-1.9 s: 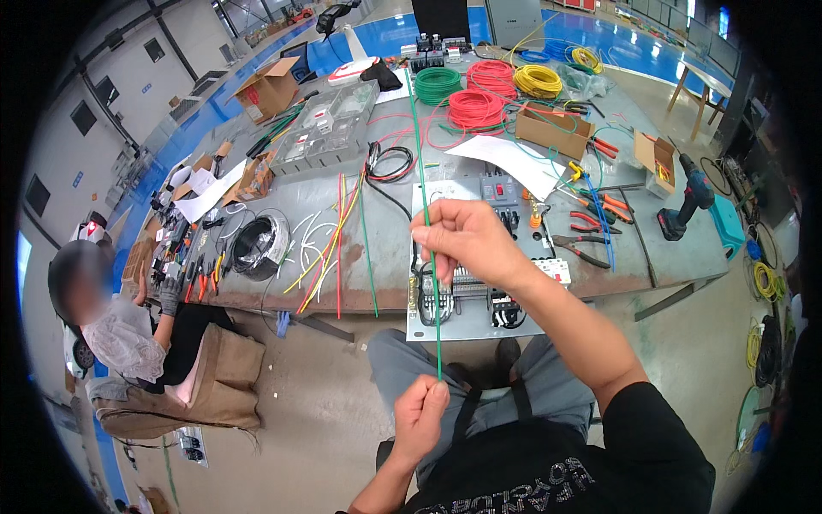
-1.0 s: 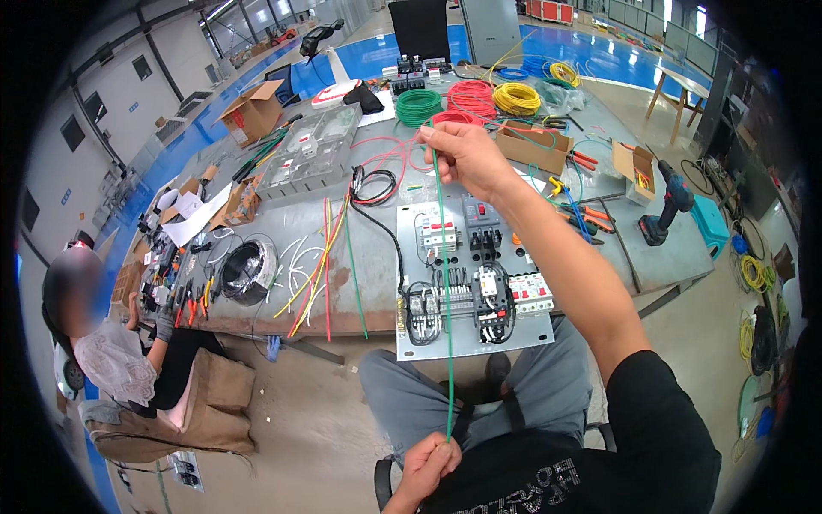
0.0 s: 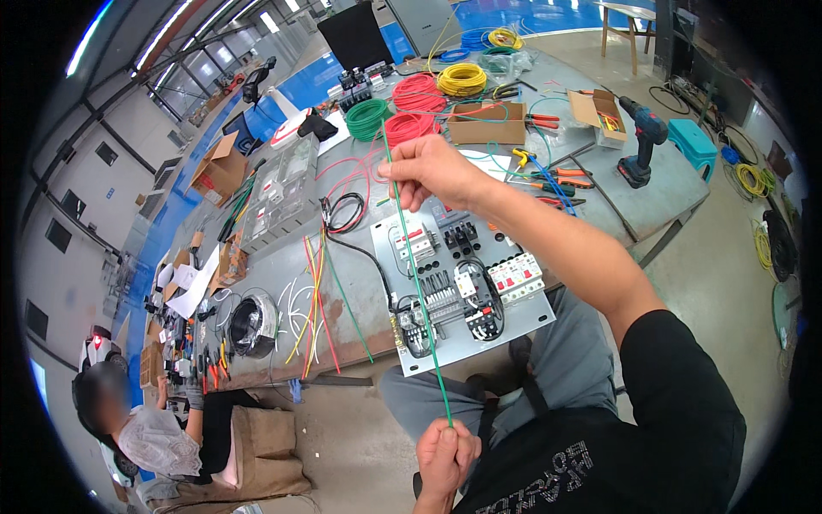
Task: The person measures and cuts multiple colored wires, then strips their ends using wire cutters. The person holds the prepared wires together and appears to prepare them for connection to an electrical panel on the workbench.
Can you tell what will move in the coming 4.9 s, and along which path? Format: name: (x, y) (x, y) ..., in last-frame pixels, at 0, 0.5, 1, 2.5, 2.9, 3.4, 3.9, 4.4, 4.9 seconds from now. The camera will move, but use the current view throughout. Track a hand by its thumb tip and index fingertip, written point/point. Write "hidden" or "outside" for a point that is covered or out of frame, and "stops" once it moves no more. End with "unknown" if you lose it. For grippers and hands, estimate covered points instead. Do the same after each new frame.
green wire length: (416, 272) (424, 286) (454, 300) (406, 306) (417, 301) (436, 304) (392, 335) (380, 335) (377, 342)
left hand: (444, 430)/(463, 433) (464, 408)/(474, 403) (480, 426)/(478, 418) (465, 422)/(475, 414) (471, 433)/(474, 425) (477, 446)/(482, 437) (430, 414)/(448, 395) (419, 411)/(437, 406) (416, 417)/(440, 414)
right hand: (382, 168)/(396, 180) (408, 249)/(406, 245) (417, 161)/(429, 170) (429, 354)/(422, 346) (406, 259)/(402, 256) (399, 167)/(396, 172) (396, 333)/(396, 336) (415, 388)/(401, 373) (405, 377)/(394, 369)

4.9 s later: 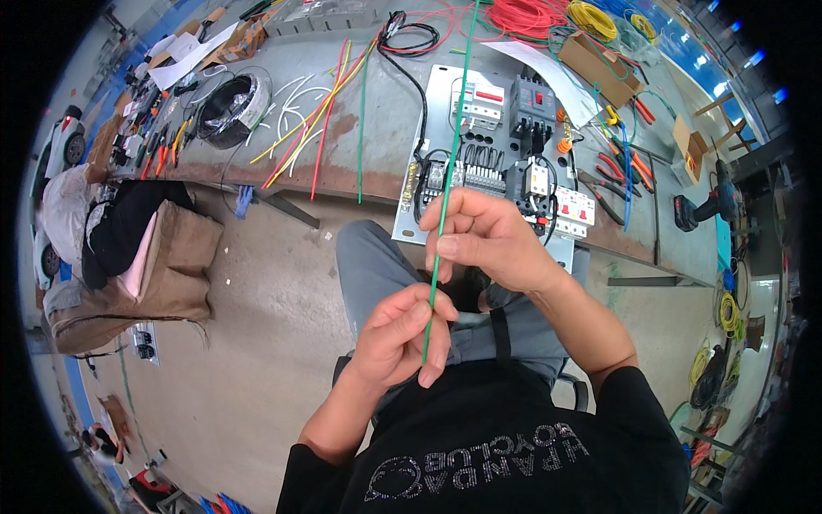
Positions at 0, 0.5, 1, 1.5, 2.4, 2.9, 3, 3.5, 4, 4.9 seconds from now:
green wire length: (450, 177) (433, 186) (404, 174) (370, 128) stops
red wire length: (312, 128) (312, 128) (312, 128) (312, 128) (302, 109) (297, 116) (312, 112) (524, 105) (586, 147) (564, 144)
left hand: (416, 303)/(449, 313) (412, 328)/(440, 337) (405, 302)/(421, 296) (365, 189)/(356, 192) (253, 165)/(247, 172) (274, 226)/(287, 230) (320, 259)/(328, 261) (425, 316)/(432, 322) (439, 361)/(449, 365) (454, 357)/(463, 355)
right hand: (440, 245)/(424, 226) (434, 254)/(411, 237) (414, 243)/(396, 213) (444, 303)/(429, 281) (432, 329)/(417, 313) (393, 311)/(379, 292) (371, 291)/(356, 268) (489, 137)/(480, 138) (592, 19)/(581, 21) (581, 44)/(555, 52)

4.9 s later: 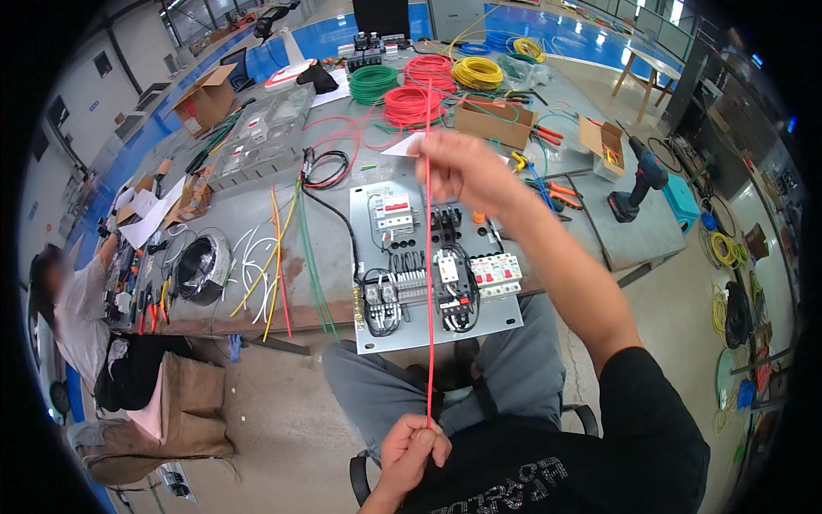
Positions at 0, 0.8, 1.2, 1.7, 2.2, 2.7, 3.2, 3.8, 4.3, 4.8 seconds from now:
red wire length: (429, 251) (428, 246) (446, 256) (379, 272) (375, 288) (373, 286) (375, 268) (366, 270) (299, 260) (312, 269)
left hand: (427, 431)/(437, 428) (416, 418)/(423, 418) (422, 432)/(428, 432) (390, 391)/(409, 400) (388, 382)/(410, 395) (391, 390)/(412, 397) (386, 391)/(404, 400) (396, 403)/(413, 410) (340, 351)/(343, 361) (275, 305)/(267, 309)
right hand: (434, 140)/(418, 158) (424, 179)/(422, 222) (451, 112)/(450, 151) (383, 305)/(385, 323) (380, 319)/(389, 338) (378, 314)/(387, 333) (389, 325)/(368, 329) (382, 325)/(364, 324) (389, 349)/(373, 338) (406, 385)/(391, 373)

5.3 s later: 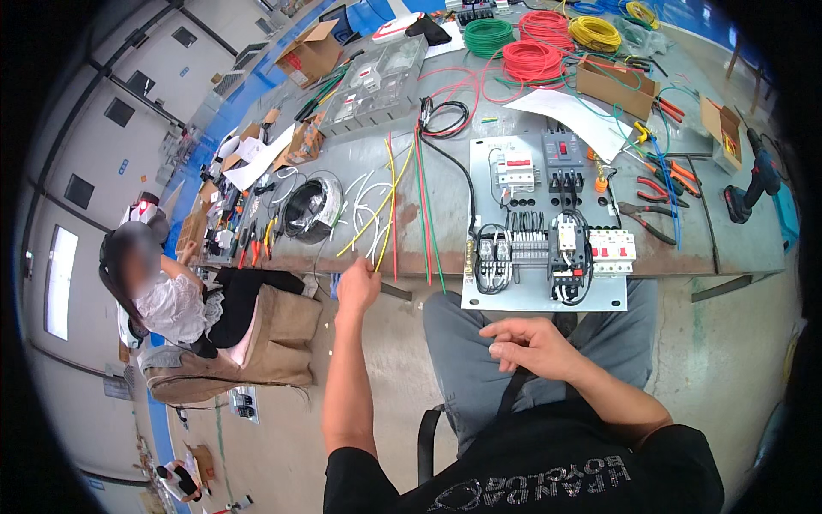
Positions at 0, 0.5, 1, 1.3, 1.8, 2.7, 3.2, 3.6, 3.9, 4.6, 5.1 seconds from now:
yellow wire length: (392, 206) (362, 218) (551, 224) (567, 222) (587, 244) (584, 227) (592, 237) (590, 248) (597, 258) (553, 274) (570, 288)
left hand: (373, 273)/(369, 271) (370, 289)/(375, 289) (509, 371)/(515, 368) (528, 368)/(533, 370) (534, 392)/(536, 388) (541, 377)/(541, 378) (532, 406)/(531, 405) (524, 420)/(527, 423) (518, 428)/(519, 430) (518, 372)/(521, 371) (515, 388)/(512, 388)
right hand: (494, 350)/(484, 336) (464, 341)/(454, 326) (509, 364)/(512, 348) (526, 357)/(533, 339) (574, 276)/(572, 258) (546, 338)/(540, 305) (589, 255)/(577, 221) (601, 194)/(588, 171) (612, 154)/(601, 138) (547, 289)/(534, 262) (594, 202)/(580, 185)

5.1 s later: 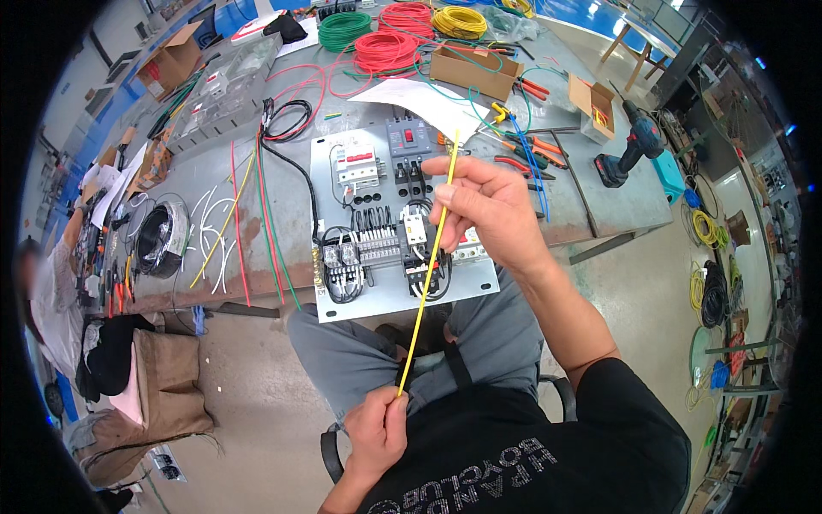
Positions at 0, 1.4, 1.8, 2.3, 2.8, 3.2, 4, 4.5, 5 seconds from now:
yellow wire length: (425, 289) (383, 264) (402, 277) (411, 285) (417, 283) (384, 267) (414, 290) (399, 291) (403, 271)
left hand: (399, 397)/(396, 398) (365, 373)/(390, 381) (378, 384)/(399, 397) (388, 381)/(405, 390) (392, 378)/(405, 385) (375, 365)/(392, 375) (389, 383)/(406, 392) (391, 365)/(421, 377) (396, 390)/(425, 401)
right hand: (443, 188)/(426, 172) (378, 343)/(371, 333) (396, 251)/(393, 241) (417, 209)/(408, 221) (449, 156)/(428, 164) (381, 305)/(367, 323) (440, 173)/(418, 186) (405, 204)/(379, 225) (410, 197)/(381, 219)

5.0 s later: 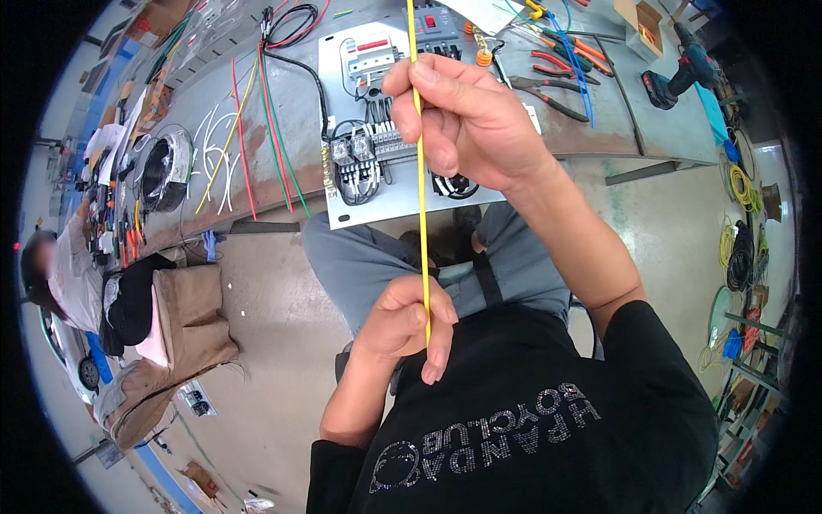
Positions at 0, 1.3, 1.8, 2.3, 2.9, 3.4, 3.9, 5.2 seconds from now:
yellow wire length: (420, 148) (403, 134) (323, 133) (253, 126) (263, 127) stops
yellow wire length: (231, 134) (231, 134) (231, 134) (231, 134) (237, 129) (201, 127) (148, 200) (383, 64)
left hand: (413, 309)/(448, 324) (416, 311)/(443, 331) (396, 280)/(411, 279) (295, 193)/(300, 201) (211, 196)/(207, 194) (162, 192)/(161, 195) (241, 319)/(251, 313) (403, 328)/(419, 335)
right hand: (431, 62)/(392, 89) (430, 188)/(404, 220) (408, 208)/(380, 188) (405, 258)/(385, 242) (420, 264)/(401, 251) (404, 282)/(385, 271) (351, 298)/(336, 281) (366, 68)/(363, 60)

